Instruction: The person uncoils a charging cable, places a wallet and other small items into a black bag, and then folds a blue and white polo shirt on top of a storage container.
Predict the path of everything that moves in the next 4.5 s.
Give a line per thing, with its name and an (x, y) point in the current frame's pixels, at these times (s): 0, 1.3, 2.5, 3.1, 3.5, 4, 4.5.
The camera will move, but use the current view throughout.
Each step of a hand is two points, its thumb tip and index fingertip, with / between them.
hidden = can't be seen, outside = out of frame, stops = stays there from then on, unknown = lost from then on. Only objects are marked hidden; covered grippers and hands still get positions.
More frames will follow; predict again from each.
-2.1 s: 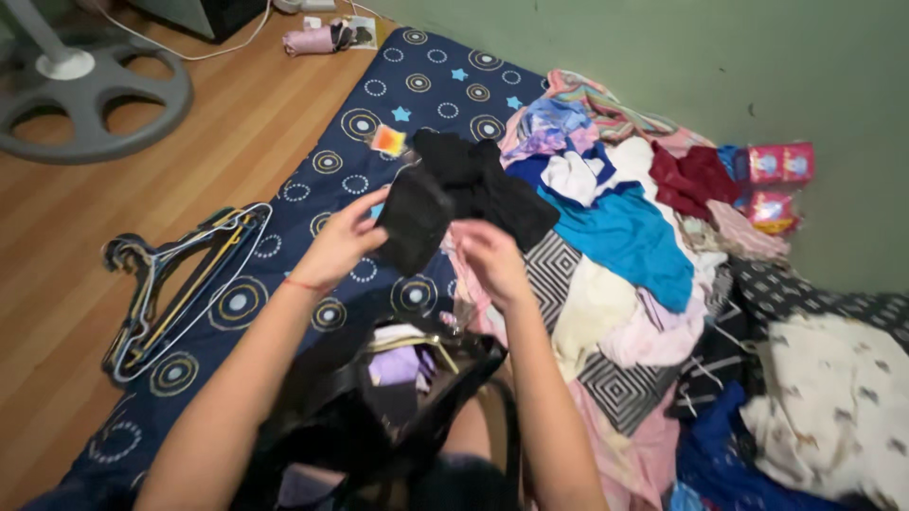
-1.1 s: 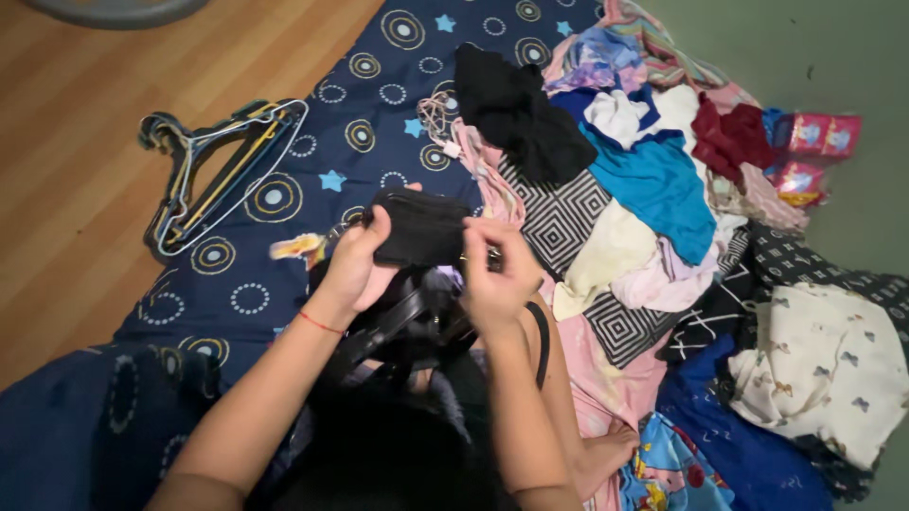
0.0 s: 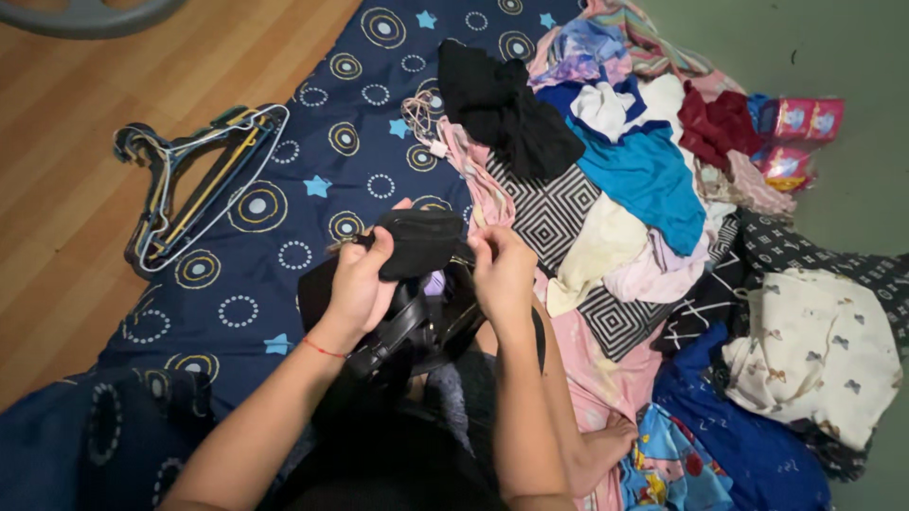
small black zip wallet: (419, 243) (404, 248) (400, 258) (389, 245) (400, 242) (417, 249) (417, 260)
left hand: (379, 224)/(405, 204) (357, 225)/(396, 208) (388, 258)/(389, 243) (375, 243)/(373, 225) (392, 245)/(387, 223) (366, 237)/(418, 227) (420, 265)/(430, 257)
right hand: (476, 236)/(479, 233) (451, 257)/(434, 250) (409, 281)/(415, 276) (435, 253)/(447, 243) (440, 241)/(444, 250) (390, 288)/(400, 287) (404, 247)/(402, 232)

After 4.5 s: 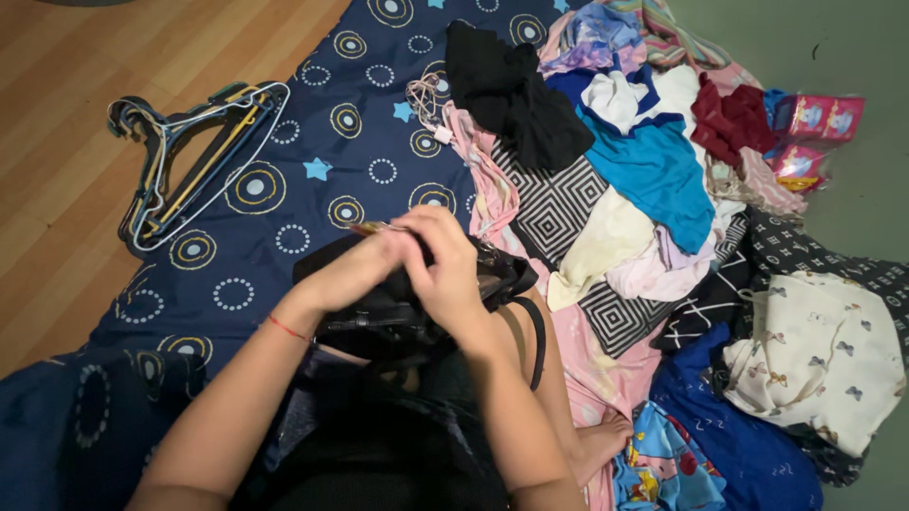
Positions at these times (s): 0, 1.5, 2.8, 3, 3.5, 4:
small black zip wallet: (416, 248) (421, 217) (421, 211) (407, 212) (414, 218) (408, 221)
left hand: (419, 254)/(430, 245) (417, 194)/(408, 156) (401, 196)/(404, 188) (396, 221)/(384, 177) (418, 237)/(379, 178) (422, 242)/(377, 191)
right hand: (402, 234)/(401, 219) (435, 232)/(445, 228) (455, 207)/(465, 190) (430, 256)/(450, 212) (447, 249)/(456, 213) (407, 231)/(436, 222)

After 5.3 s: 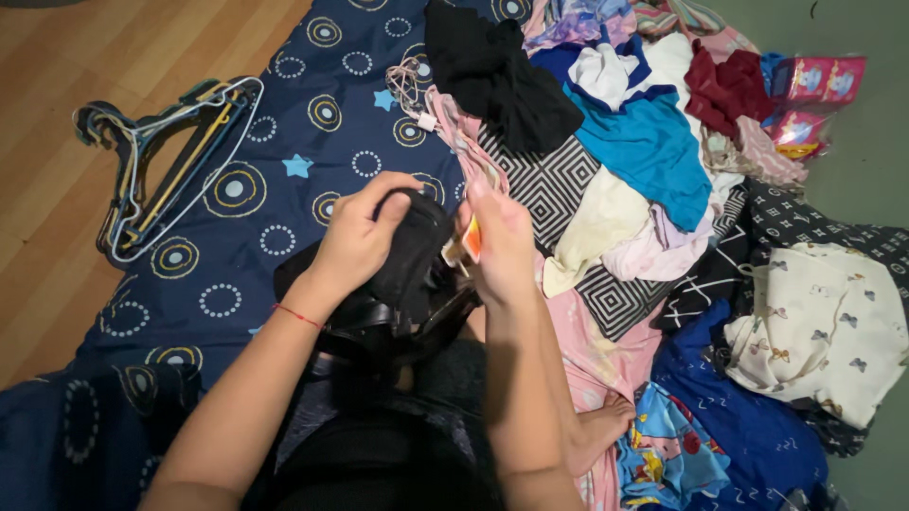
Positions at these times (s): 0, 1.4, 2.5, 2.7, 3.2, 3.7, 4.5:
small black zip wallet: (412, 241) hidden (356, 289) (356, 289) (356, 289) (356, 289) hidden
black leather handbag: (384, 305) (406, 290) (402, 283) (416, 295) (422, 282) (396, 373) (396, 373)
left hand: (409, 195)/(415, 186) (393, 336)/(378, 286) (323, 314)/(326, 314) (340, 313)/(349, 313) (388, 287)/(394, 276) (374, 135)/(373, 133) (402, 144)/(399, 147)
right hand: (479, 191)/(468, 223) (450, 305)/(456, 284) (523, 266)/(515, 240) (529, 280)/(519, 259) (541, 280)/(530, 252) (452, 129)/(453, 132) (408, 149)/(409, 133)

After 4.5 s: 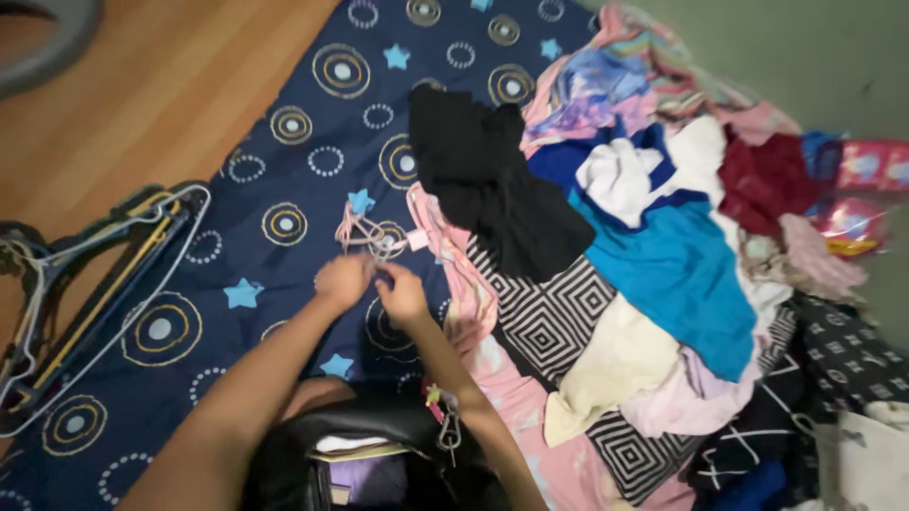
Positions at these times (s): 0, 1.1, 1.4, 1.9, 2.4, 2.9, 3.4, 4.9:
clear bead bracelet: (375, 264) outside outside outside outside outside outside (445, 357)
silver metal wristwatch: hidden outside outside hidden hidden hidden outside (413, 457)
left hand: (373, 266)/(370, 267) outside outside (388, 490)/(407, 461) (315, 505)/(342, 510) (373, 473)/(376, 454) (435, 493)/(440, 467) (402, 471)/(379, 436)
right hand: (376, 279)/(378, 260) (441, 503)/outside (426, 477)/(425, 509) outside (370, 439)/(351, 422) outside/(315, 495) outside (412, 328)/(411, 327)

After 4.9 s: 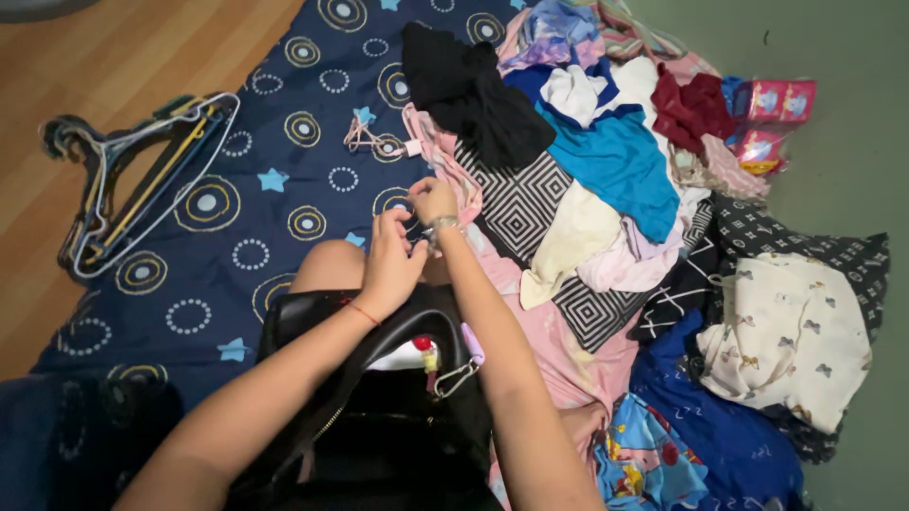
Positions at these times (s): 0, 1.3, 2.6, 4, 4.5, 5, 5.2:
clear bead bracelet: (442, 223) (408, 271) (417, 285) (433, 254) (354, 220) (389, 230) (395, 224)
silver metal wristwatch: (430, 233) (410, 235) (344, 210) (411, 231) (356, 218) (390, 218) (396, 214)
left hand: (422, 245)/(406, 216) (382, 206)/(391, 212) (308, 180)/(321, 173) (430, 266)/(436, 236) (357, 207)/(363, 201) (367, 189)/(381, 191) (384, 210)/(387, 199)
right hand: (415, 198)/(414, 199) (371, 244)/(372, 231) (350, 217)/(355, 214) (397, 219)/(400, 212) (360, 240)/(352, 241) (391, 205)/(370, 212) (407, 210)/(401, 223)

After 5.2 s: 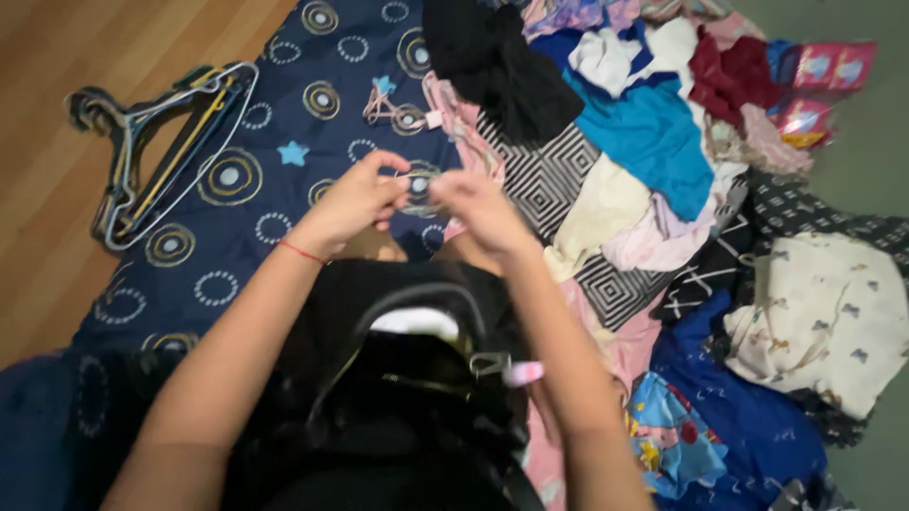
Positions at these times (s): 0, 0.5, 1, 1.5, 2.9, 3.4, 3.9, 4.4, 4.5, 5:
black leather handbag: (398, 355) (398, 355) (416, 330) (410, 318) (402, 297) stops
pink charging cable with plug: (396, 112) (396, 112) (396, 112) (396, 112) (404, 106) (400, 143) (397, 152) (528, 119) (481, 146) (526, 153)
clear bead bracelet: (419, 199) (472, 299) (433, 347) hidden hidden hidden hidden hidden hidden hidden
silver metal wristwatch: (419, 187) (470, 279) (432, 336) (432, 301) (416, 296) stops
left hand: (408, 184)/(410, 173) (452, 297)/(447, 277) (415, 341)/(417, 330) (377, 314)/(376, 312) (402, 140)/(399, 136) (412, 152)/(409, 156) (409, 140)/(393, 143) (411, 160)/(409, 100) (462, 183)/(479, 114) (469, 175)/(480, 153)
right hand: (431, 185)/(425, 197) (492, 294)/(499, 279) (446, 348)/(451, 338) (451, 298)/(457, 295) (417, 201)/(411, 203) (431, 189)/(428, 190) (421, 147)/(427, 152) (535, 131)/(514, 148) (496, 156)/(484, 178) (615, 126)/(591, 148)

